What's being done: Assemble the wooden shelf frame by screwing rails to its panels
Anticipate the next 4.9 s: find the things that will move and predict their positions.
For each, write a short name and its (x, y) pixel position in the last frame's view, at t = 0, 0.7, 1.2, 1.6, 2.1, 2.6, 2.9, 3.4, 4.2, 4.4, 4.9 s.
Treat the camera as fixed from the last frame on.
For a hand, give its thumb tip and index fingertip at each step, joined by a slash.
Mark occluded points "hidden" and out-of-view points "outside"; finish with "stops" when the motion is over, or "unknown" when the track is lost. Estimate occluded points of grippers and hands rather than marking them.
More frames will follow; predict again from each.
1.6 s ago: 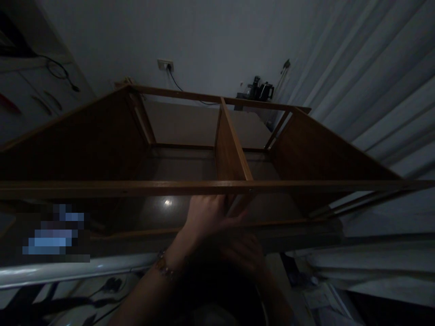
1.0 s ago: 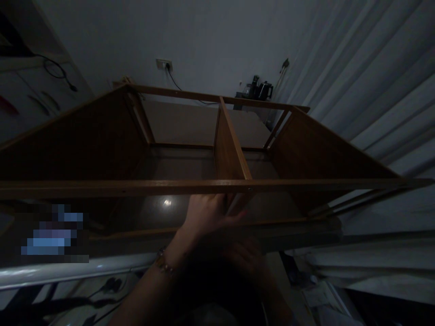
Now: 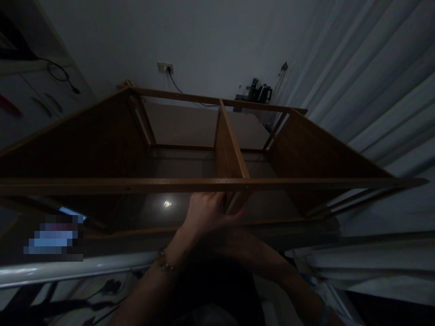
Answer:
right hand: (227, 253)/(214, 251) (218, 254)/(210, 252) (219, 253)/(207, 250) (215, 250)/(214, 246) (220, 253)/(220, 252) (218, 254)/(221, 255) (218, 254)/(220, 255) (222, 252)/(223, 251) (223, 255)/(218, 254) (223, 256)/(220, 254) (224, 254)/(222, 252)

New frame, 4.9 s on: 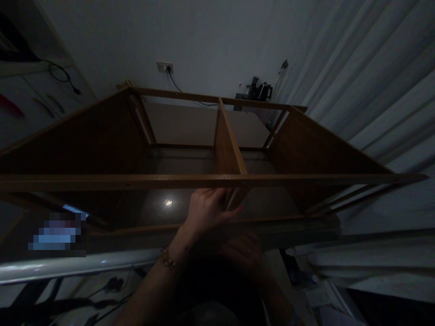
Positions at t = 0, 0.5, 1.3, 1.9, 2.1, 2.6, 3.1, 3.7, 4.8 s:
right hand: (224, 250)/(222, 249) (223, 251)/(222, 251) (223, 250)/(220, 248) (217, 248)/(213, 244) (219, 245)/(214, 242) (226, 248)/(221, 244) (223, 243)/(228, 251) (216, 252)/(217, 249) (219, 249)/(212, 248)

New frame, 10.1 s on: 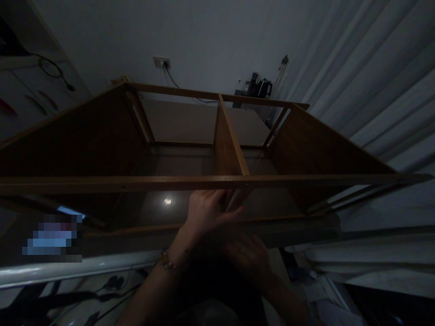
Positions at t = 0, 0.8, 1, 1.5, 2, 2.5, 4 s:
left hand: (241, 207)/(225, 200) (243, 206)/(225, 200) (243, 207)/(224, 201) (243, 207)/(223, 202) (243, 207)/(223, 200) (245, 216)/(222, 200) (224, 226)/(217, 215)
right hand: (226, 247)/(225, 249) (224, 245)/(223, 253) (224, 247)/(224, 256) (224, 255)/(226, 267) (225, 256)/(227, 270) (225, 260)/(225, 270) (237, 243)/(239, 256)

